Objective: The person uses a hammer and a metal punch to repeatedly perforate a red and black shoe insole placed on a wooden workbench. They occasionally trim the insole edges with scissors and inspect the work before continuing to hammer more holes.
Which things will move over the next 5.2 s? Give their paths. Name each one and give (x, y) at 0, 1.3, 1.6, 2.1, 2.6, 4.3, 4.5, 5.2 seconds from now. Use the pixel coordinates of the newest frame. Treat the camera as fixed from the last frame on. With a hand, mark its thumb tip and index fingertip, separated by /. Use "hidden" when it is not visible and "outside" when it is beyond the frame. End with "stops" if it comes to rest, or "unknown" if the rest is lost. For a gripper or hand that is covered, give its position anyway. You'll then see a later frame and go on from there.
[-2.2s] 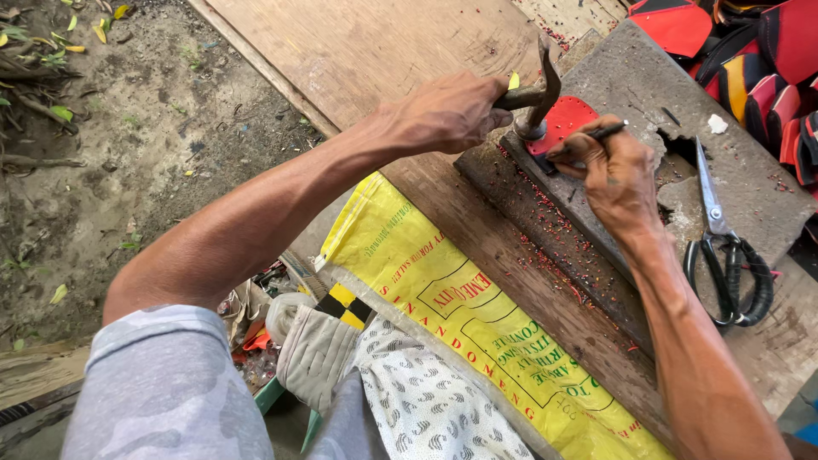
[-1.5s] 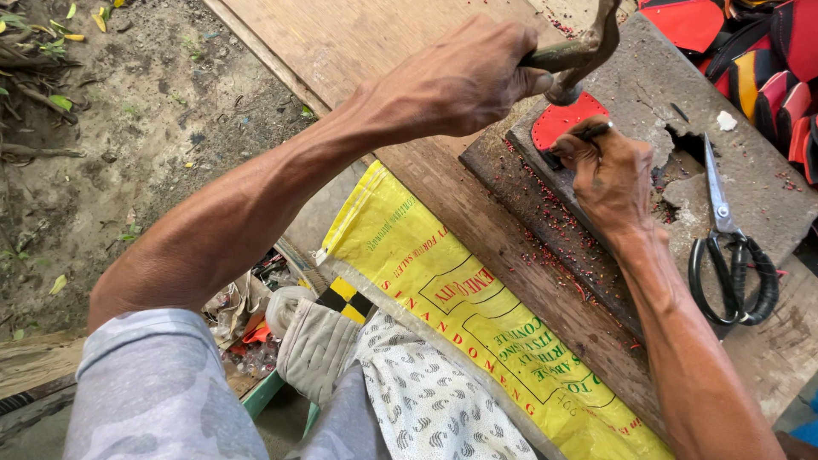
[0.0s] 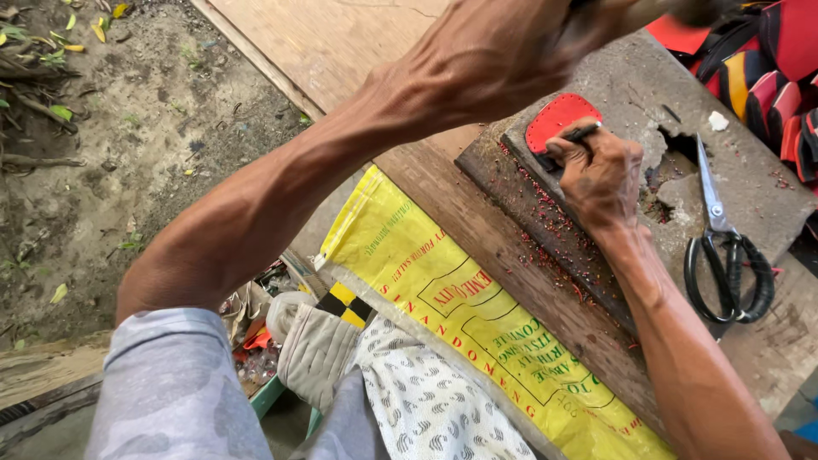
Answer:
metal claw hammer: (613, 13) (712, 20) (686, 47) (608, 98) (591, 81) hidden (587, 98) (427, 121)
thin metal punch: (573, 137) (570, 148) (575, 147) (583, 145) (591, 143) (587, 144) (585, 150) hidden
orange-red and black leather piece: (560, 125) (560, 125) (560, 125) (560, 125) (560, 125) (560, 125) (560, 125) (689, 125)
left hand: (623, 25)/(635, 13) (651, 83)/(635, 63) (581, 125)/(568, 103) (579, 119)/(566, 107) (591, 103)/(546, 91) (607, 73)/(604, 75) (566, 107)/(549, 110) (460, 111)/(460, 86)
right hand: (558, 130)/(560, 138) (578, 137)/(560, 140) (570, 135)/(567, 142) (569, 145)/(564, 141) (575, 143)/(574, 149) (570, 141)/(570, 147) (579, 150)/(579, 152) (709, 151)/(704, 134)

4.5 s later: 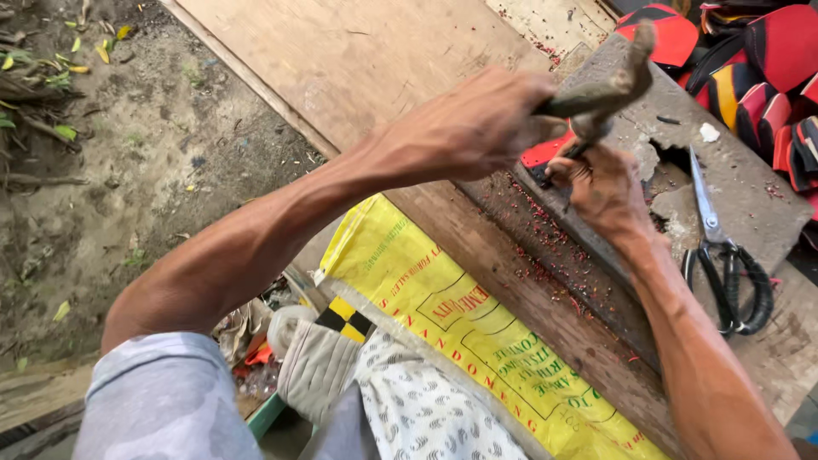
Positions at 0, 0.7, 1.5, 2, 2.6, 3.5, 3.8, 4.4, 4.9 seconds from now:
metal claw hammer: (569, 102) (414, 130) (408, 147) stops
thin metal punch: (571, 152) hidden hidden (624, 178) (640, 159) (671, 152) (804, 84) outside (721, 121)
orange-red and black leather piece: (547, 151) (645, 136) (608, 153) (530, 15) outside stops
red and black leather piece: (662, 34) (662, 34) (662, 34) (662, 34) (662, 34) outside (714, 88) (714, 111) (624, 151)
pink-red leather piece with black edge: hidden hidden hidden hidden hidden hidden (698, 28) (689, 67) (689, 67)
left hand: (548, 112)/(533, 116) (446, 118)/(445, 93) (572, 98)/(585, 107) (514, 6)/outside (648, 10)/outside outside (664, 68)/(658, 28) (629, 139)/(625, 113) (603, 147)/(609, 127)
right hand: (565, 152)/(565, 154) (692, 150)/(687, 134) (656, 154)/(645, 135) (651, 138)/(631, 163) (653, 133)/(633, 145) (692, 120)/(670, 125) (753, 87)/(765, 87) (732, 89)/(780, 87) (707, 123)/(685, 145)

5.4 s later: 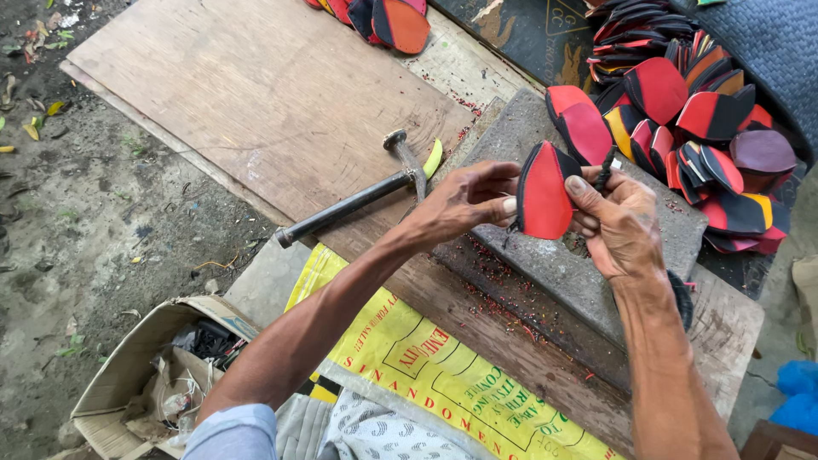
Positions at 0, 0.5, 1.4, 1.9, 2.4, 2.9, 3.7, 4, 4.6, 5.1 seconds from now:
thin metal punch: (603, 176) (566, 201) (558, 200) (597, 192) (564, 211) (585, 172) (537, 181) (557, 179) (501, 188) (500, 187)
red and black leather piece: (547, 192) (508, 190) (512, 220) (549, 205) (513, 217) (536, 185) (492, 189) (485, 191) (476, 181) (471, 197)
left hand: (510, 212)/(516, 174) (511, 185)/(513, 160) (503, 169)/(513, 157) (510, 181)/(525, 170) (503, 191)/(498, 178) (488, 138)/(493, 134) (472, 207)/(489, 181) (471, 193)/(477, 179) (472, 191)/(480, 179) (417, 130)/(438, 126)
right hand: (573, 183)/(575, 177) (566, 209)/(545, 208) (544, 206)/(539, 201) (579, 180)/(570, 185) (524, 224)/(531, 208) (552, 182)/(571, 182) (510, 196)/(524, 202) (550, 159)/(535, 175) (493, 184)/(495, 184) (491, 183)/(498, 188)

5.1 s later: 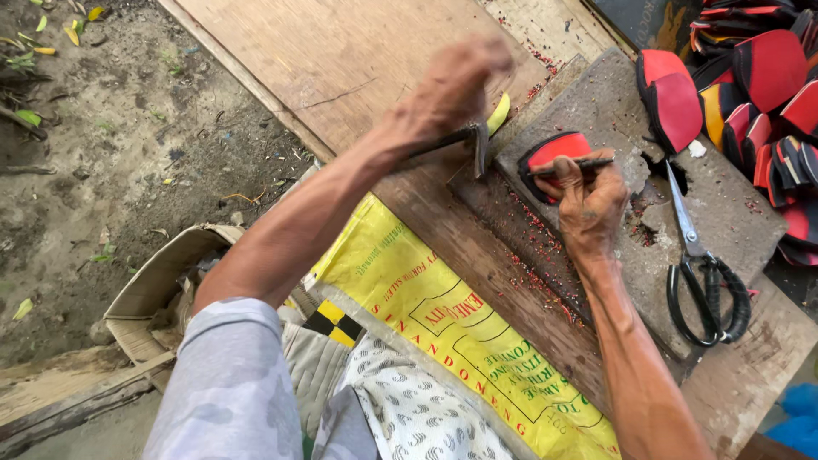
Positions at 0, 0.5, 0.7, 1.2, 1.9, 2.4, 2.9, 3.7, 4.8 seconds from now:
metal claw hammer: (428, 146) (428, 146) (440, 145) (438, 150) (552, 162) (556, 156) (525, 148) (563, 169) hidden
thin metal punch: (571, 166) (563, 172) (562, 171) (551, 168) (548, 163) (546, 159) (565, 170) (558, 176) hidden
left hand: (484, 88)/(509, 86) (456, 114)/(475, 113) (440, 120)/(457, 119) (455, 150)/(430, 142) (575, 129)/(559, 126) (565, 151)/(536, 139) (545, 136)/(520, 126) (573, 142)/(533, 142) (617, 99)/(600, 98)
right hand: (562, 160)/(568, 166) (551, 157)/(552, 166) (550, 158)/(552, 167) (531, 162)/(538, 172) (535, 158)/(543, 170) (529, 165)/(536, 171) (548, 162)/(552, 171) (542, 165)/(548, 165) (546, 166)/(548, 178)

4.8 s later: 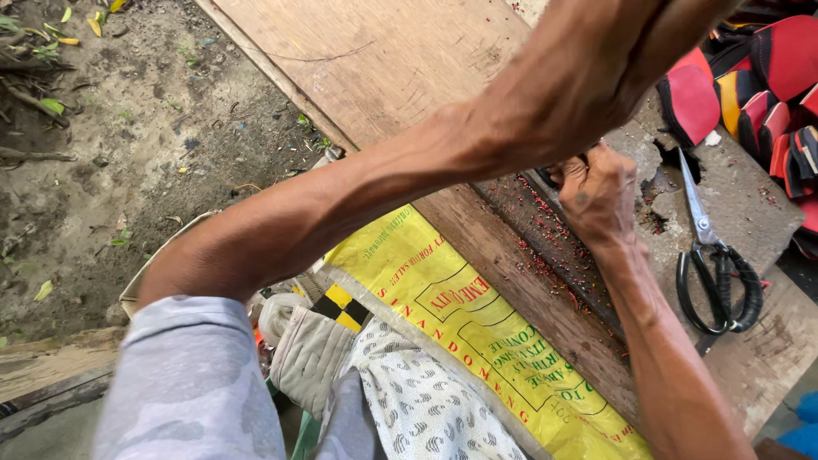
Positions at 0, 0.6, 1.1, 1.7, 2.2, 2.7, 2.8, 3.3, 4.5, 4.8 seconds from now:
metal claw hammer: hidden (579, 98) (580, 98) (581, 98) (621, 100) (639, 78) (668, 15) (523, 135) (549, 88) (550, 81)
thin metal punch: hidden (587, 155) (587, 153) (596, 158) (595, 160) (593, 161) (592, 156) (628, 150) (600, 146) (606, 167)
left hand: (640, 65)/(622, 65) (568, 107)/(543, 102) (701, 57)/(697, 31) (591, 123)/(554, 110) (614, 126)/(572, 120) (655, 99)/(618, 89) (684, 55)/(668, 39) (532, 154)/(520, 142) (548, 151)/(542, 97) (546, 143)/(538, 86)
right hand: (562, 143)/(563, 157) (576, 149)/(577, 155) (575, 152)/(568, 160) (581, 155)/(584, 160) (573, 159)/(571, 167) (571, 157)/(574, 167) (576, 156)/(575, 165) (621, 136)/(614, 154) (613, 137)/(598, 143) (601, 153)/(594, 154)

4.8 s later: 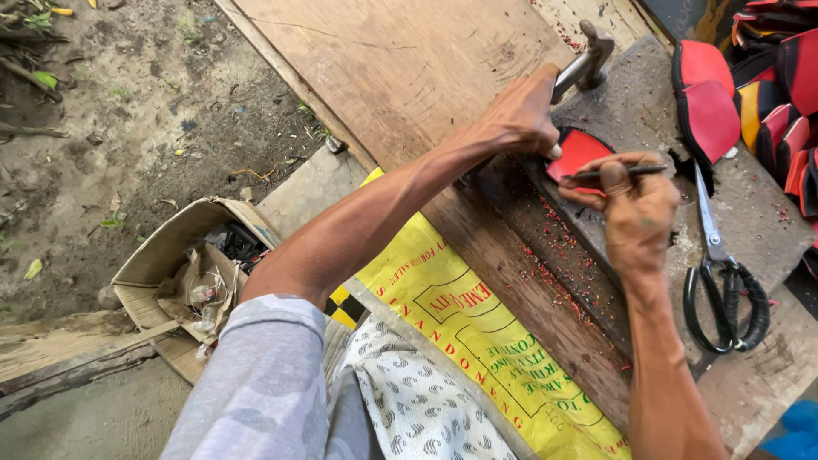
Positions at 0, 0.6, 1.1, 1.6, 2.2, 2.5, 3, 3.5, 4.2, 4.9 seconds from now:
metal claw hammer: (562, 80) (490, 59) (471, 71) (616, 105) (693, 53) (747, 34) (658, 113) (532, 99) (546, 123) (545, 108)
thin metal punch: (616, 172) (596, 156) (594, 157) (595, 146) (607, 146) (604, 144) (599, 140) (594, 137) (645, 155) (590, 153)
left hand: (554, 144)/(549, 86) (502, 94)/(483, 75) (491, 108)/(462, 87) (617, 115)/(586, 110) (631, 114)/(607, 107) (663, 110)/(642, 103) (651, 105)/(635, 102) (540, 118)/(519, 111) (525, 123)/(508, 127) (548, 127)/(512, 119)
right hand: (612, 158)/(604, 159) (586, 147)/(585, 154) (586, 146)/(583, 156) (571, 146)/(578, 157) (584, 147)/(580, 155) (579, 150)/(582, 166) (579, 151)/(578, 161) (585, 122)/(584, 143) (648, 148)/(626, 152) (580, 146)/(577, 151)

